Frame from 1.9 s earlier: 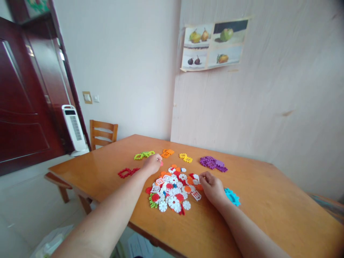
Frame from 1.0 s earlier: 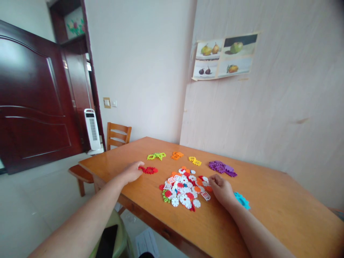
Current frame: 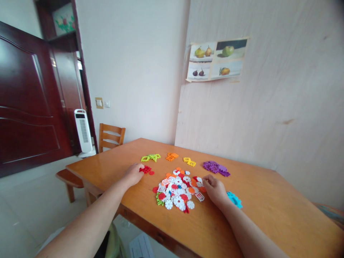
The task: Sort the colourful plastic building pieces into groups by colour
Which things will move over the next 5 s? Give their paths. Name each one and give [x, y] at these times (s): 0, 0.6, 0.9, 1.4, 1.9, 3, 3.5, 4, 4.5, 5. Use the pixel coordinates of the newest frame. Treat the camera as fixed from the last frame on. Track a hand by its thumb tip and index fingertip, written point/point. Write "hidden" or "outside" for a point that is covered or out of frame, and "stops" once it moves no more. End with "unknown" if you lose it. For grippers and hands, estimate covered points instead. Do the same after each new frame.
red snowflake disc: [155, 190] [155, 190] [155, 190] hidden hidden [161, 191] [144, 172] hidden hidden hidden
left hand: [142, 172]/[145, 171] [150, 174]/[152, 176] [154, 179]/[158, 179] [170, 191]/[171, 184] [172, 182]/[173, 179] [165, 195]/[166, 195] [145, 175]/[146, 172] [152, 182]/[155, 179] [161, 188]/[162, 186] [162, 188]/[161, 185]
right hand: [204, 180]/[203, 183] [205, 181]/[204, 183] [208, 180]/[207, 182] [207, 190]/[205, 190] [201, 196]/[200, 192] [202, 202]/[200, 205] stops

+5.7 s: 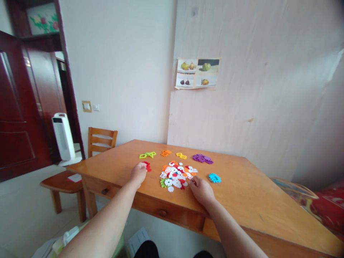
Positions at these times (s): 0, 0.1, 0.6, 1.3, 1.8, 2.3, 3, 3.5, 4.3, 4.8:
red flat building piece: hidden hidden [167, 172] [148, 165] hidden hidden hidden hidden hidden hidden
left hand: [146, 168]/[147, 166] [149, 168]/[151, 166] [166, 176]/[169, 173] [147, 166]/[148, 164] [161, 173]/[163, 170] [170, 175]/[173, 172] [159, 170]/[159, 173] [166, 173]/[168, 174] [172, 176]/[172, 176] [152, 168]/[153, 167]
right hand: [191, 182]/[191, 185] [191, 182]/[191, 185] [191, 182]/[191, 185] [191, 182]/[191, 185] [185, 186]/[186, 187] [188, 185]/[188, 187] [189, 183]/[188, 178] [190, 183]/[189, 184] stops

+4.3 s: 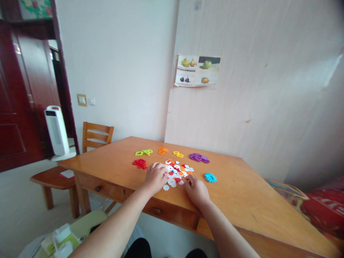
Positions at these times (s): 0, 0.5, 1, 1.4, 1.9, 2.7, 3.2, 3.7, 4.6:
bunch of blue building pieces: [210, 178] [210, 178] [210, 178] [210, 178] [210, 178] [209, 174] [209, 175] [218, 164] [218, 159]
left hand: [168, 175]/[168, 175] [147, 166]/[149, 165] [161, 170]/[164, 170] [168, 175]/[168, 173] [165, 171]/[167, 170] [164, 169]/[165, 169] [164, 165]/[162, 164] stops
right hand: [187, 182]/[186, 183] [187, 182]/[186, 183] [188, 181]/[186, 183] [188, 180]/[186, 182] [189, 180]/[187, 181] [208, 175]/[212, 171] [209, 177]/[210, 172] [217, 164]/[219, 163] [196, 163]/[194, 164]

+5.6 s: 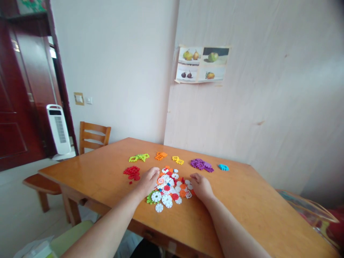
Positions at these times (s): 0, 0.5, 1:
left hand: [159, 172]/[161, 171] [167, 168]/[165, 165] [169, 162]/[170, 164]

